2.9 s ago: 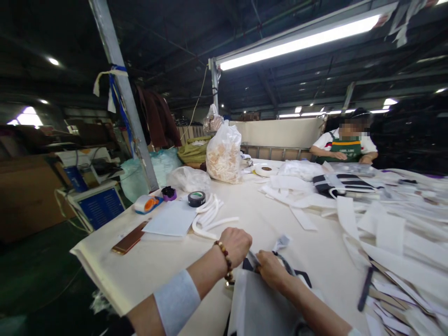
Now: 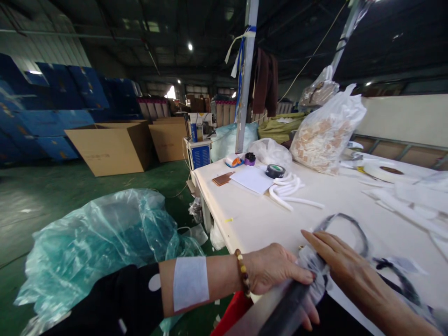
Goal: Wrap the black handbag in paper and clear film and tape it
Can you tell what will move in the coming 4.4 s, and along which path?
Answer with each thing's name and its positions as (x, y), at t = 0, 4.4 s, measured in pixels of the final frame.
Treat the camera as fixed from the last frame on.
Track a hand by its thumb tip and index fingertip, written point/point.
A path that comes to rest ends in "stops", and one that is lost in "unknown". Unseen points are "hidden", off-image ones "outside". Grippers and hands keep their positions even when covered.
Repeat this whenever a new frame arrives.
black strap in translucent wrap: (305, 278) (346, 261)
left hand: (313, 283)/(312, 290) (330, 265)/(344, 267)
right hand: (331, 256)/(303, 234) (361, 240)/(332, 286)

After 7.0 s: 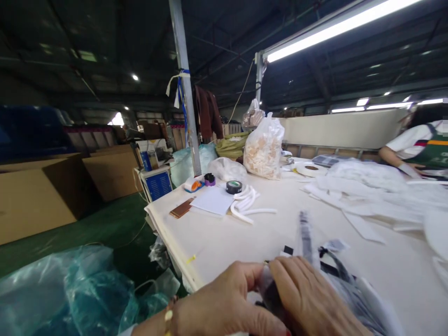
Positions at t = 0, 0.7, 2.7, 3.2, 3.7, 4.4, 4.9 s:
black strap in translucent wrap: (272, 287) (264, 287) (265, 295) (258, 296) (259, 291) (282, 267) (294, 266)
left hand: outside/(290, 317) (280, 285)/(279, 299) unknown
right hand: (285, 295)/(266, 291) (280, 281)/(267, 283) (261, 296)/(260, 286) (260, 290)/(260, 287) (258, 290)/(258, 286) (283, 267)/(274, 262) (290, 259)/(286, 256)

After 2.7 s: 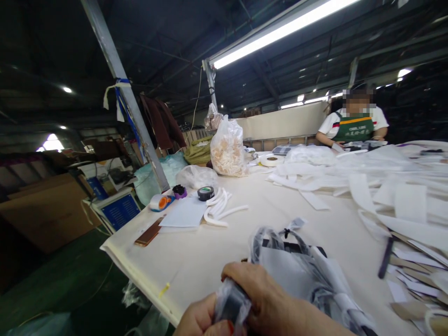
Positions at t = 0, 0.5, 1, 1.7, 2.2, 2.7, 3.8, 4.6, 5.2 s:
black strap in translucent wrap: (232, 303) (226, 307) (225, 303) (244, 267) (255, 261) (254, 253) (263, 255) (267, 259) (263, 250)
right hand: (229, 307)/(226, 296) (227, 300)/(227, 296) (227, 300)/(227, 295) (248, 265)/(239, 263) (255, 254)/(250, 253) (256, 246)/(249, 243) (269, 237)/(260, 222) (263, 242)/(257, 246) (267, 266)/(261, 267)

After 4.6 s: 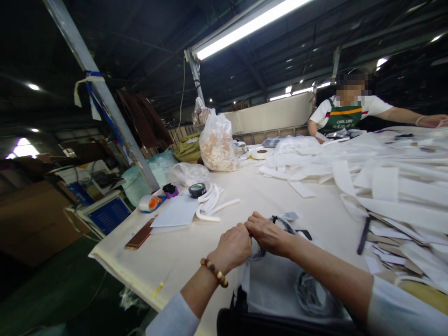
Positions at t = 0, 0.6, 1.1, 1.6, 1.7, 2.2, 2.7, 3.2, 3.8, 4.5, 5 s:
black strap in translucent wrap: (255, 248) (251, 240) (254, 244) (253, 244) (255, 247) (255, 249) (263, 250) stops
left hand: (245, 238)/(244, 235) (241, 245)/(242, 248) (260, 249)/(254, 250) (258, 241)/(252, 254) (245, 238)/(245, 257) outside/(241, 300) (249, 320)/(238, 262) (236, 262)/(242, 254) (250, 276)/(253, 249) (247, 275)/(258, 250) (246, 275)/(257, 254)
right hand: (251, 232)/(246, 237) (255, 255)/(249, 256) (251, 262)/(255, 265) (256, 261)/(257, 267) (259, 262)/(262, 265) (261, 262)/(268, 263) (270, 266)/(275, 270) (271, 269)/(273, 274) stops

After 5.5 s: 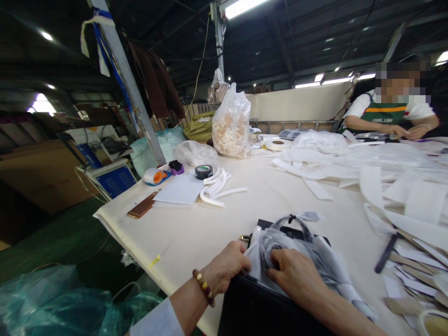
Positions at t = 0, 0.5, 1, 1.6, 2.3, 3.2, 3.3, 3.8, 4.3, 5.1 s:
black handbag with white paper cover: (283, 299) (282, 300) (283, 302) (282, 302) (286, 306) (293, 286) (290, 285) (289, 285) (292, 291) (284, 289)
black strap in translucent wrap: (273, 248) (269, 249) (269, 249) (269, 249) (272, 255) (276, 251) (274, 250) (272, 254) (274, 270) (270, 270)
left hand: (248, 273)/(253, 256) (248, 275)/(242, 261) (251, 271)/(253, 269) (260, 280)/(256, 269) (247, 264)/(251, 261) (251, 257)/(254, 266) (256, 255)/(255, 266) (262, 264)/(263, 267) (257, 265)/(261, 258) (260, 256)/(250, 258)
right hand: (275, 269)/(276, 275) (269, 270)/(272, 275) (271, 275)/(272, 277) (272, 276)/(274, 273) (274, 284)/(279, 283) (275, 284)/(271, 288) (274, 283)/(265, 284) (273, 284)/(269, 291) (270, 260)/(249, 249) (263, 252)/(263, 263)

